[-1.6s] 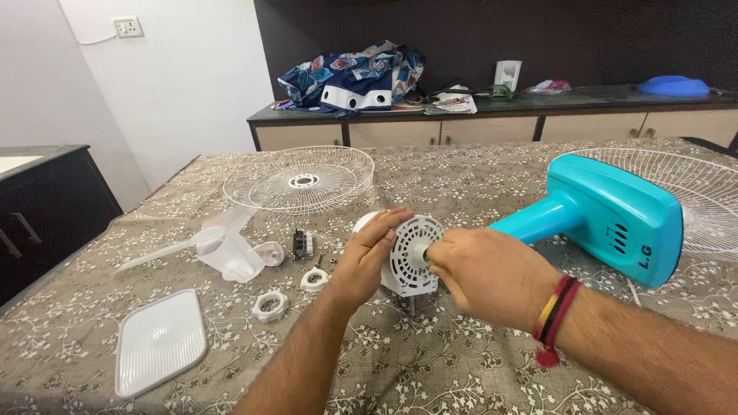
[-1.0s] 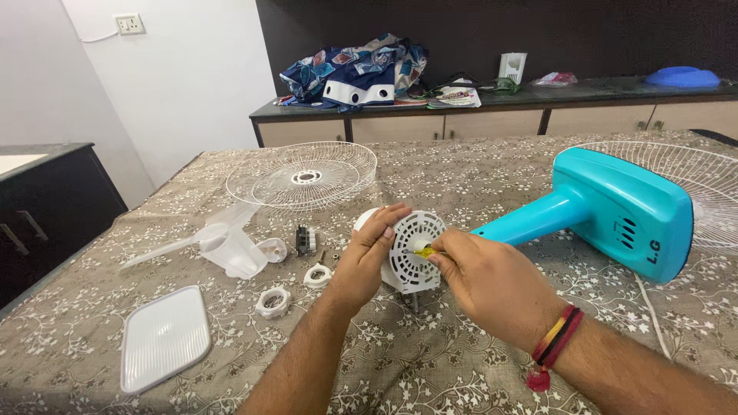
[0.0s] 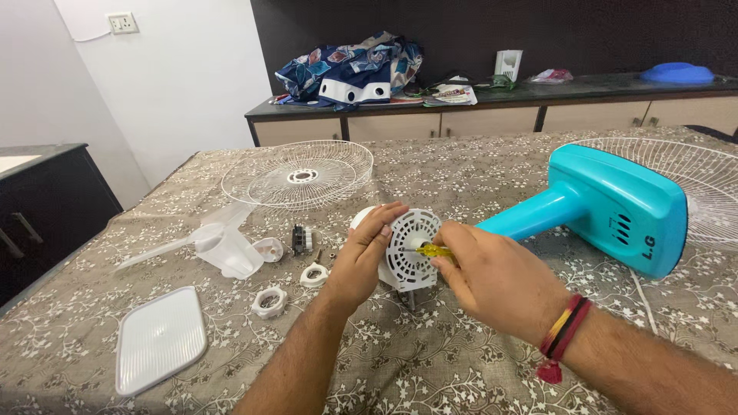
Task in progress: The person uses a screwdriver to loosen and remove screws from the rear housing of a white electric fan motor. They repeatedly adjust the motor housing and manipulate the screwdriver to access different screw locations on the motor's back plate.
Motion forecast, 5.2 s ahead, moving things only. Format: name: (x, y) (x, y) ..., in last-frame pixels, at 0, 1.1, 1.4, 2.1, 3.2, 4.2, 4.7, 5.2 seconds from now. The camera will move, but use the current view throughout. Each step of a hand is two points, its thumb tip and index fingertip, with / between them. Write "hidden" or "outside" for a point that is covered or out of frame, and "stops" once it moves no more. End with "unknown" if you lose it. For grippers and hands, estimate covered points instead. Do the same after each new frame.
yellow-handled screwdriver: (429, 250) (420, 250) (418, 249) (414, 248) (419, 251) (422, 250) (420, 244) (414, 247)
right hand: (437, 264)/(446, 246) (424, 250)/(445, 262) (450, 258)/(431, 246) (446, 266)/(436, 256) (422, 253)/(439, 256) (440, 265)/(429, 248) (424, 256)/(443, 264) (447, 260)/(426, 249)

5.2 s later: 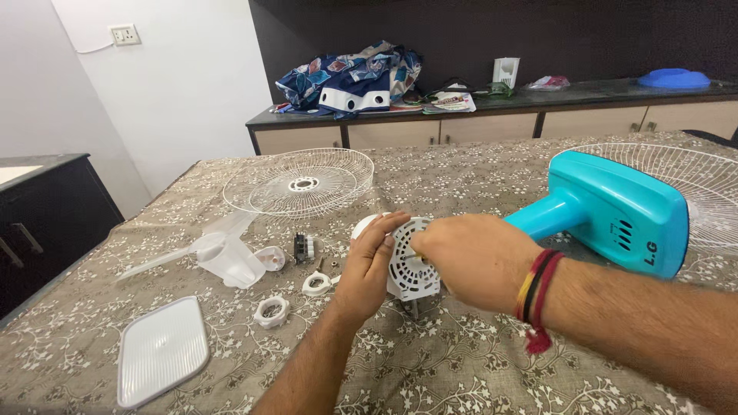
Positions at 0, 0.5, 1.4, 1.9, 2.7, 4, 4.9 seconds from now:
right hand: (449, 268)/(428, 257) (431, 275)/(446, 279) (417, 266)/(432, 264) (450, 279)/(441, 266) (419, 254)/(434, 251) (432, 272)/(442, 252) (417, 264)/(431, 264)

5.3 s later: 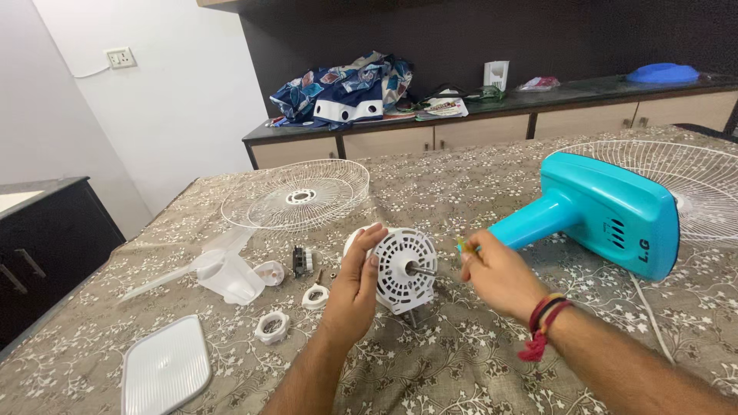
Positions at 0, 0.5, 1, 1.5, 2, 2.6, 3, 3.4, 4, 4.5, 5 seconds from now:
white fan motor: (398, 266) (391, 269) (381, 270) (390, 258) (389, 262) stops
yellow-handled screwdriver: (466, 247) (451, 283) (430, 289) (429, 284) (410, 290) (435, 283) (439, 284) (441, 284) (445, 278) (442, 297) (394, 311)
left hand: (376, 254)/(388, 229) (386, 277)/(371, 235) (376, 279)/(357, 245) (382, 272)/(356, 249) (373, 305)/(365, 280) (256, 323)/(265, 315) (263, 323)/(253, 323) (266, 318)/(258, 316) (350, 301)/(346, 291) (371, 304)/(370, 300) (372, 306)/(375, 308)
right hand: (460, 253)/(463, 253) (434, 286)/(433, 287) (415, 273)/(409, 282) (412, 280)/(404, 288) (401, 308)/(402, 314) (430, 292)/(422, 298) (431, 291)/(423, 299) (431, 292)/(423, 296) (439, 286)/(431, 296) (421, 297)/(421, 301) (374, 317)/(376, 310)

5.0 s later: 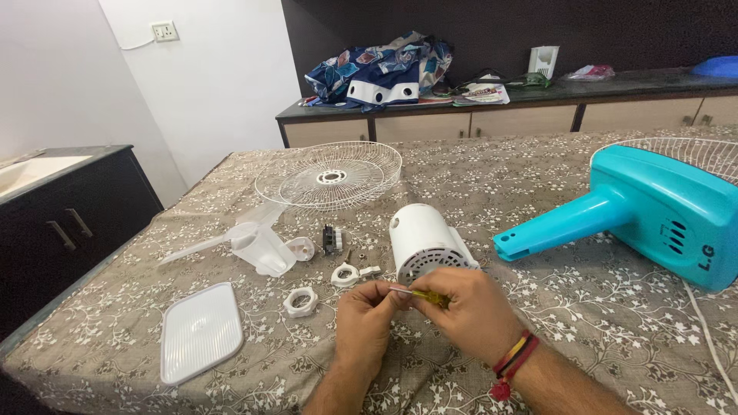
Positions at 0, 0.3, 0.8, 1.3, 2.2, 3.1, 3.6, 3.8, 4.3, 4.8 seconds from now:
white fan motor: (427, 246) (427, 246) (426, 248) (421, 250) (412, 252) (411, 252) (421, 251) stops
yellow-handled screwdriver: (429, 296) (427, 297) (477, 274) (472, 252) (449, 284) (454, 267) (451, 287) (455, 284) (442, 273) (436, 271)
left hand: (405, 290)/(407, 292) (404, 289)/(406, 297) (416, 292)/(416, 244) (414, 281)/(399, 239) (395, 276)/(398, 247) (383, 266)/(386, 248) (402, 271)/(401, 253) (406, 277)/(404, 254) (411, 280)/(404, 245) (411, 281)/(409, 246)
right hand: (409, 301)/(411, 294) (418, 302)/(419, 291) (462, 288)/(458, 294) (452, 261)/(444, 272) (426, 293)/(428, 298) (427, 280)/(423, 288) (428, 296)/(427, 302) (432, 291)/(428, 294) (427, 281)/(436, 274) (424, 277)/(439, 279)

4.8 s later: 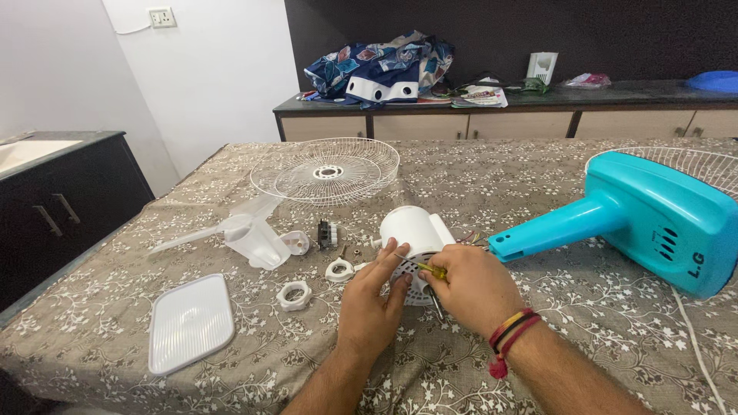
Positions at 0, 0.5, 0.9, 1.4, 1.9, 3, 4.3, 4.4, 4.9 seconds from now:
right hand: (420, 275)/(435, 278) (419, 272)/(431, 273) (415, 272)/(433, 272) (421, 275)/(434, 276) (427, 273)/(433, 263) (421, 274)/(432, 273) (422, 273)/(428, 262) stops

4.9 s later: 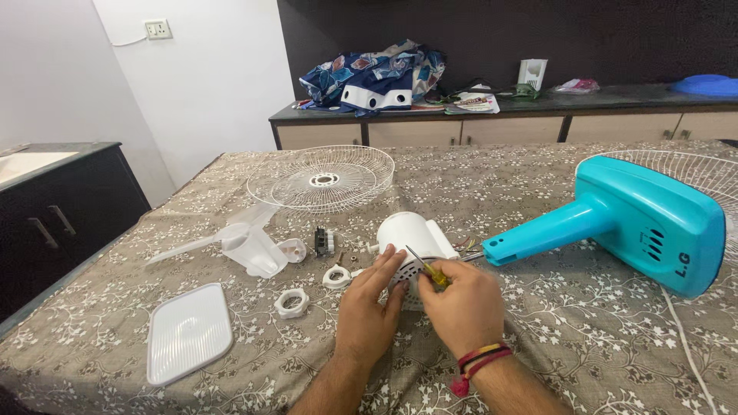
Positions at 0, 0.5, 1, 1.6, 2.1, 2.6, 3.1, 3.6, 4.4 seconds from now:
yellow-handled screwdriver: (430, 271) (436, 266) (451, 273) (447, 272) (450, 273) stops
left hand: (401, 287)/(400, 252) (401, 287)/(400, 252) (401, 288)/(400, 253) (419, 273)/(427, 253) (427, 270)/(439, 250) (429, 272)/(436, 248) (432, 274)/(438, 248) (429, 274)/(439, 250) (414, 274)/(435, 246)
right hand: (421, 274)/(429, 270) (426, 276)/(435, 269) (438, 275)/(446, 266) (437, 273)/(443, 262) (442, 273)/(447, 259) (442, 276)/(450, 264) (443, 277)/(452, 266) (443, 278)/(451, 265) (437, 282)/(439, 275)

